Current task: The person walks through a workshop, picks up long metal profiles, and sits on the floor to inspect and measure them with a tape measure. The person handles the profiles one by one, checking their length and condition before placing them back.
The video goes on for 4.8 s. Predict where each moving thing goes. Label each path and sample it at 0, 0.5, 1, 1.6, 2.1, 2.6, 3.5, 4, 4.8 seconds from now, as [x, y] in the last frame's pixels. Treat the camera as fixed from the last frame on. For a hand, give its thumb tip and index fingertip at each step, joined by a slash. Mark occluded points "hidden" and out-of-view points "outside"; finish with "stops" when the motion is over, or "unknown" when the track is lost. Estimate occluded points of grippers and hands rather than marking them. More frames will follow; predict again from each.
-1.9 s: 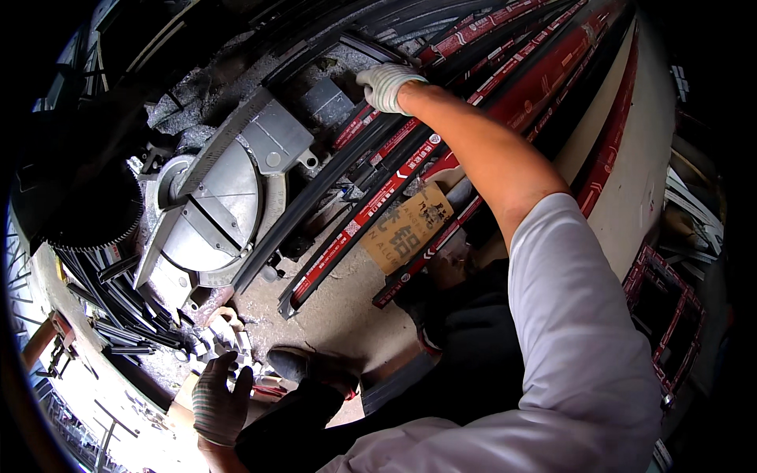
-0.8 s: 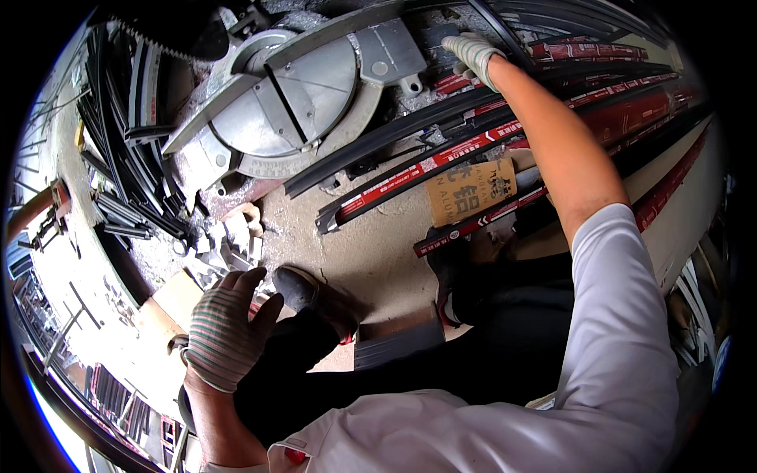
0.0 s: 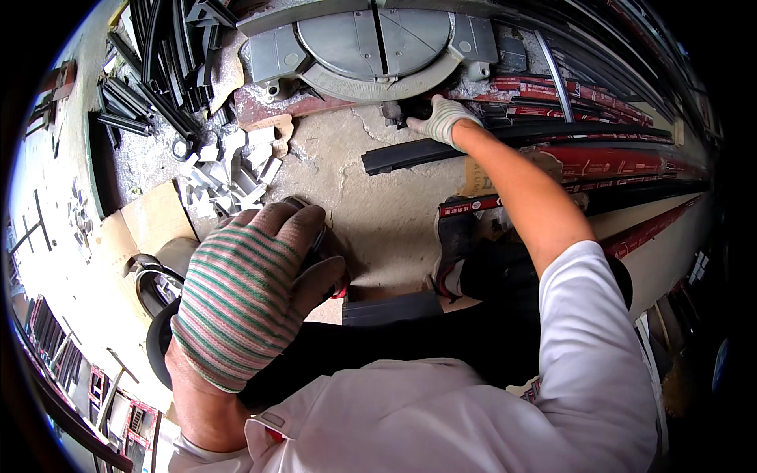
black tape measure with green blade: [418, 110] [426, 116] [440, 144] [408, 349] [441, 436] [577, 285] [574, 136] [577, 172] [565, 184]
long black metal profile with red film: [503, 137] [503, 137] [503, 137] [503, 137] [503, 137] [503, 137] [503, 137] [503, 137] [533, 189]
left hand: [326, 263]/[321, 211] [326, 260]/[315, 210] [352, 236]/[328, 187] [388, 233]/[368, 199] [425, 286]/[396, 255] [216, 163]/[239, 148] [212, 93]/[266, 105] [366, 175]/[344, 168] [366, 162]/[371, 165]
right hand: [412, 125]/[440, 106] [410, 131]/[433, 112] [428, 156]/[424, 87] [400, 222]/[423, 151] [419, 300]/[426, 191] [514, 178]/[505, 130] [524, 107]/[518, 63] [530, 145]/[527, 110] [535, 164]/[532, 133]

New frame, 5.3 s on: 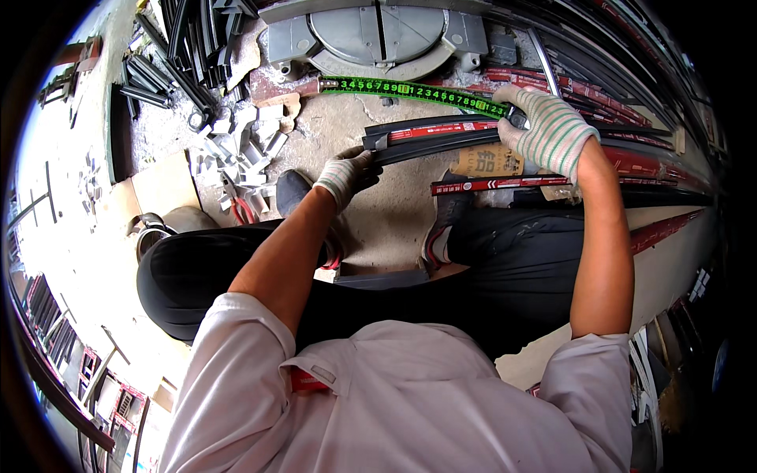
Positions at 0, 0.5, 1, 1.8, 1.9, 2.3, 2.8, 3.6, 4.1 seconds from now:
black tape measure with green blade: [518, 116] [517, 117] [517, 117] [514, 119] [514, 120] [505, 128] [485, 134] [495, 172] [417, 198]
long black metal profile with red film: [491, 136] [490, 128] [491, 132] [491, 134] [492, 133] [506, 131] [613, 157] [554, 147] [502, 131]
left hand: [369, 152]/[369, 149] [365, 144]/[364, 139] [367, 142]/[362, 144] [377, 139]/[369, 137] [376, 139]/[369, 136] [380, 140]/[371, 145] [379, 133]/[370, 129] [358, 101]/[362, 108] [365, 124]/[357, 131]
right hand: [503, 120]/[502, 99] [504, 121]/[504, 100] [506, 122]/[504, 98] [500, 124]/[500, 98] [500, 124]/[499, 98] [494, 133]/[495, 108] [480, 141]/[479, 127] [491, 186]/[481, 163] [411, 209]/[414, 192]

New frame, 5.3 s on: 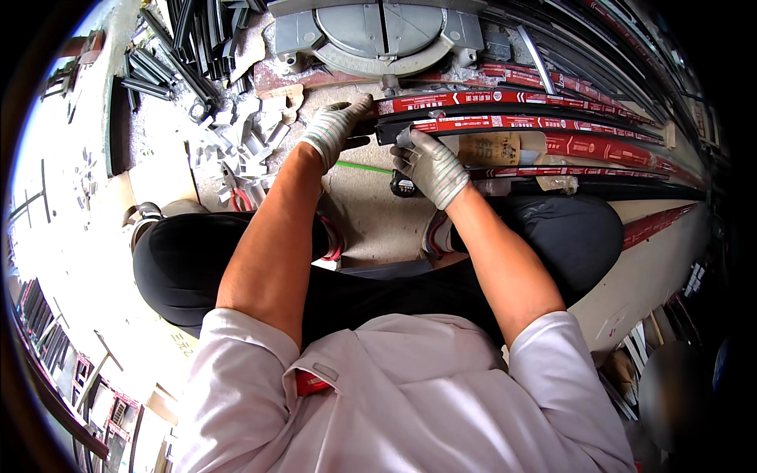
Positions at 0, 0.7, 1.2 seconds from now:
long black metal profile with red film: [509, 98] [537, 98] [553, 113]
long black metal profile with torn red film: [515, 123] [558, 150] [574, 167]
left hand: [369, 97]/[370, 109] [390, 74]/[401, 96] [415, 86]/[419, 107]
right hand: [416, 131]/[406, 136] [462, 128]/[440, 112] [491, 140]/[474, 123]

